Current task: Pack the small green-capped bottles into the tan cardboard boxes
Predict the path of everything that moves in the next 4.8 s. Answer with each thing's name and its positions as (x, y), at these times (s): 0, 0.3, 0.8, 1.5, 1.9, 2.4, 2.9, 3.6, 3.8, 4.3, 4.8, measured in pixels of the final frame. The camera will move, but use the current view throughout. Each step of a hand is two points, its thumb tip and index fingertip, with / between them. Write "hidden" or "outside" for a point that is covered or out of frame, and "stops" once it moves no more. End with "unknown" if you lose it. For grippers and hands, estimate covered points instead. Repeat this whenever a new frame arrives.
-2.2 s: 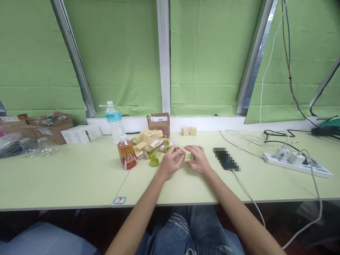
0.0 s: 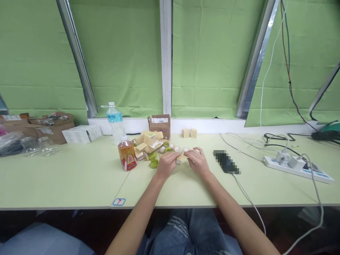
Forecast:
small tan cardboard box: (182, 159) (183, 145) (150, 132) (148, 130) stops
small tan cardboard box: (194, 133) (194, 133) (194, 133) (193, 131) (192, 136) (199, 164) (189, 157) (188, 159) (186, 159) (191, 159) (190, 160)
left hand: (176, 157)/(183, 155) (168, 149)/(180, 142) (155, 135)/(153, 136) (181, 159)/(186, 157) (193, 177)/(199, 175) (193, 169)/(194, 159) (193, 161)/(189, 152) (189, 161)/(189, 152) (188, 162)/(189, 152) (183, 160)/(189, 160) (186, 166)/(195, 162)
right hand: (189, 156)/(183, 156) (195, 152)/(190, 145) (195, 150)/(192, 144) (190, 134)/(194, 128) (192, 140)/(191, 136) (201, 166)/(196, 155) (194, 163)/(194, 148) (193, 166)/(185, 155) (192, 166)/(183, 156) (193, 164)/(187, 153) (194, 165)/(186, 155)

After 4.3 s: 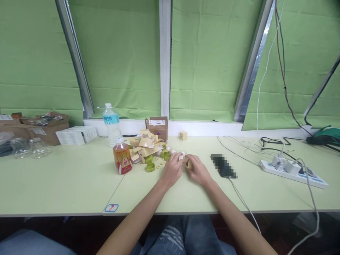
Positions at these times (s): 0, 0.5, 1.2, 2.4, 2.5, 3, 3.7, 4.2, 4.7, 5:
small tan cardboard box: (188, 163) (187, 164) (187, 163) (183, 164) (183, 164) (190, 161) (194, 155) (198, 158) (199, 158) (201, 161)
left hand: (180, 165)/(186, 164) (182, 170)/(191, 166) (187, 168)/(185, 171) (183, 165)/(184, 168) (183, 165)/(184, 168) (177, 158)/(179, 158) (180, 162)/(181, 164) (180, 161)/(181, 162) (176, 157)/(176, 158) (174, 156)/(174, 157)
right hand: (190, 168)/(184, 157) (191, 169)/(183, 159) (190, 169)/(184, 159) (189, 168)/(180, 161) (189, 169)/(180, 161) (195, 166)/(189, 156) (200, 164)/(190, 154) (202, 164)/(196, 152) (200, 165)/(197, 151) (190, 173)/(180, 166)

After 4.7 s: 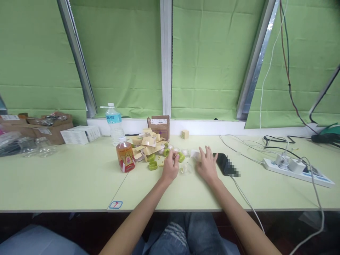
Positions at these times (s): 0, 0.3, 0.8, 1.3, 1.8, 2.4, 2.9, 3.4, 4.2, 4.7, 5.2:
green plastic cap: (181, 157) (179, 157) (180, 159) (179, 159) (180, 161) (185, 160) (184, 163) (180, 159) (174, 152) stops
small clear container with white contents: hidden hidden hidden hidden (183, 160) (185, 162) (186, 164) (186, 162) (183, 164) (179, 165) (180, 169)
left hand: (178, 155)/(178, 156) (177, 154)/(177, 155) (177, 154)/(175, 157) (179, 153)/(178, 152) (181, 152)/(181, 153) (191, 163)/(190, 154) (188, 162)/(190, 157) (186, 160)/(189, 156) (176, 151)/(173, 151) stops
right hand: (202, 163)/(199, 149) (193, 171)/(182, 164) (188, 164)/(185, 156) (186, 166)/(182, 156) (184, 166)/(182, 154) (188, 166)/(186, 153) (186, 167)/(185, 154) (186, 166)/(184, 155) (181, 168)/(179, 158) (177, 168)/(173, 159) (179, 168)/(181, 152)

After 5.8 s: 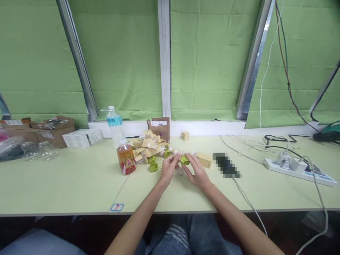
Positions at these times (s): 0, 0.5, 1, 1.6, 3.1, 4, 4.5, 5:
small tan cardboard box: (204, 160) (204, 160) (204, 160) (204, 160) (204, 160) (204, 160) (202, 159) (208, 153)
green plastic cap: (184, 160) (182, 161) (180, 164) (182, 161) (163, 159) (167, 167) (165, 167) (163, 167)
left hand: (181, 155)/(180, 161) (180, 156)/(177, 164) (180, 156)/(177, 163) (181, 156)/(180, 161) (167, 161)/(162, 160) (171, 170)/(171, 163) (166, 166)/(169, 161) (202, 175)/(204, 175)
right hand: (185, 167)/(186, 154) (185, 167)/(184, 155) (183, 169)/(180, 158) (185, 167)/(183, 156) (185, 167)/(180, 162) (188, 163)/(185, 160) (199, 160)/(202, 155) (211, 152)/(214, 150)

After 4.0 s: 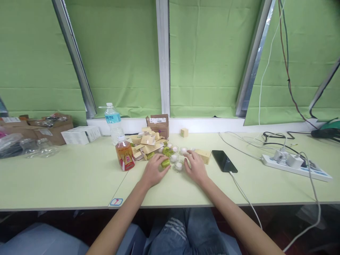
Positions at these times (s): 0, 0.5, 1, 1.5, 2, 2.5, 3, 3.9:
small tan cardboard box: (203, 157) (200, 155) (206, 150) (194, 156) (185, 153) (193, 155) (189, 157) (189, 156)
left hand: (170, 166)/(169, 160) (165, 162)/(167, 157) (200, 171)/(202, 171) (197, 165)/(196, 152) (189, 152)/(188, 153) (192, 161)/(194, 147) (190, 161)/(191, 151) (187, 158)/(189, 154)
right hand: (187, 160)/(184, 157) (198, 157)/(200, 152) (209, 149)/(212, 147) (198, 151)/(198, 148) (191, 161)/(186, 148) (199, 160)/(194, 148) (197, 160)/(189, 150) (191, 158)/(186, 151)

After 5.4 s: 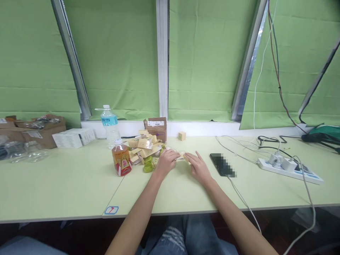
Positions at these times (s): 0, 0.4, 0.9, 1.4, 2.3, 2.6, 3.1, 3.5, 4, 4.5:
small tan cardboard box: (180, 157) (157, 133) (147, 134) stops
small tan cardboard box: (182, 136) (182, 136) (182, 136) (182, 136) (188, 151) (193, 158) (182, 157) (188, 157) (185, 159) (185, 159)
left hand: (176, 158)/(182, 157) (151, 142)/(156, 138) (154, 146)/(160, 134) (195, 181)/(199, 175) (185, 159)/(188, 157) (188, 161)/(186, 153) (187, 159)/(181, 149) (188, 159)/(186, 153) (185, 156)/(184, 155) (186, 156)/(187, 153)
right hand: (194, 165)/(183, 155) (198, 159)/(196, 150) (193, 157)/(190, 152) (182, 140)/(189, 135) (190, 150)/(194, 145) (195, 155)/(194, 149) (184, 164)/(183, 153) (186, 162)/(188, 154) (183, 164)/(184, 154) (183, 163)/(183, 153)

